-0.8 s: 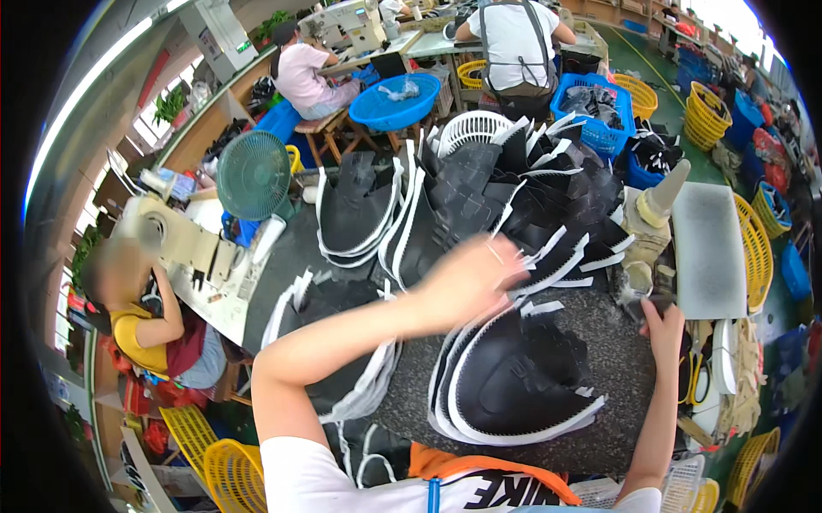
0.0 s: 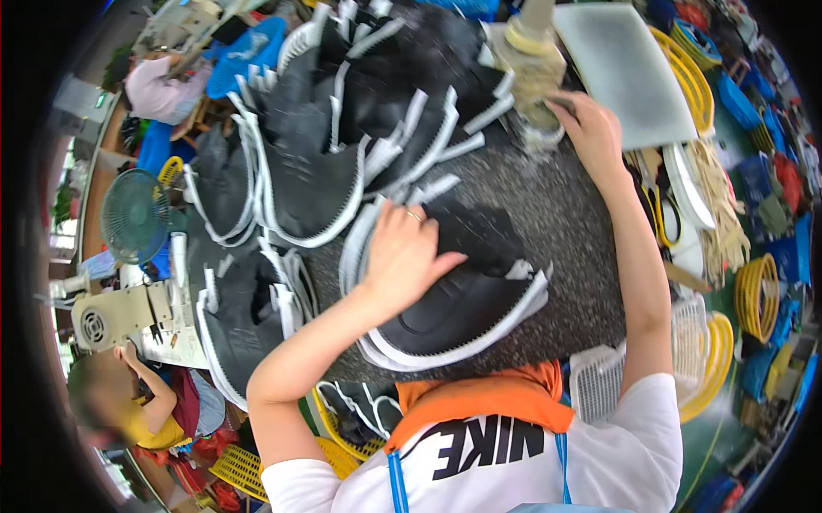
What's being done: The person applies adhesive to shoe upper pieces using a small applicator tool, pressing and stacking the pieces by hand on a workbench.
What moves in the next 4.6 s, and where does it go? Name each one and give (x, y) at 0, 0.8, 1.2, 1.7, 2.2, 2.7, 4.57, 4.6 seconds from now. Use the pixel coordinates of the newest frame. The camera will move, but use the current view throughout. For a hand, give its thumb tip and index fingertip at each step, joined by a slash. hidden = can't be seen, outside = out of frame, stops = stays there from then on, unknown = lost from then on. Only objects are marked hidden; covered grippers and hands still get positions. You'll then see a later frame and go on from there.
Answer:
small gray glue applicator: (560, 104) (580, 144) (580, 152) (496, 236) (474, 253) (505, 215) (590, 174) (596, 167)
black shoe upper with white trim: (447, 285) (452, 294) (415, 328) (427, 302) (428, 303) (423, 304) (229, 202) (229, 202)
left hand: (452, 261)/(431, 231) (450, 266)/(435, 241) (391, 268)/(386, 236) (433, 284)/(424, 243) (434, 286)/(423, 243) (403, 303)/(412, 250) (240, 184)/(215, 147) (320, 218)/(297, 168)
right hand: (552, 110)/(559, 106) (580, 155)/(578, 133) (579, 159)/(576, 136) (485, 251)/(484, 237) (461, 258)/(472, 241) (480, 229)/(497, 218) (563, 167)/(566, 166) (569, 157)/(569, 154)

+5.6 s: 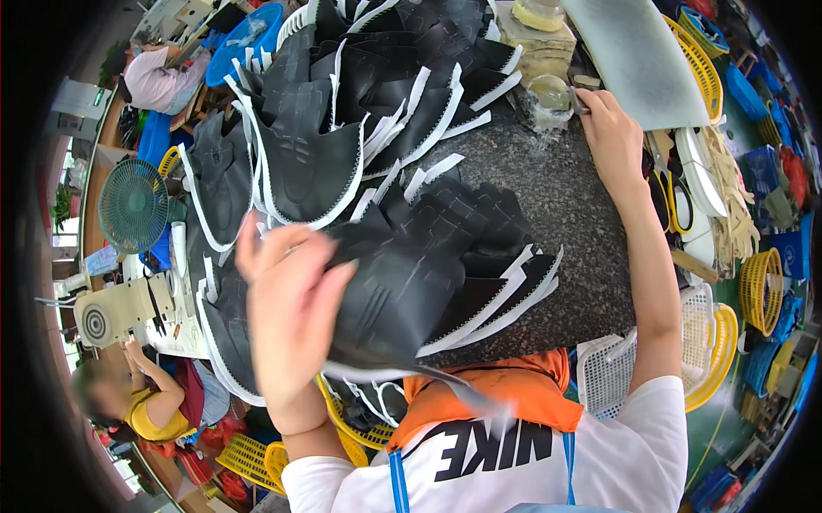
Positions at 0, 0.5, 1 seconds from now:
small gray glue applicator: (581, 103) (469, 213) (450, 225)
black shoe upper with white trim: (383, 298) (412, 284) (408, 287)
left hand: (350, 268)/(340, 254) (415, 271)/(394, 215) (417, 274)/(395, 217)
right hand: (578, 110)/(575, 91) (455, 230)/(456, 217) (440, 236)/(447, 221)

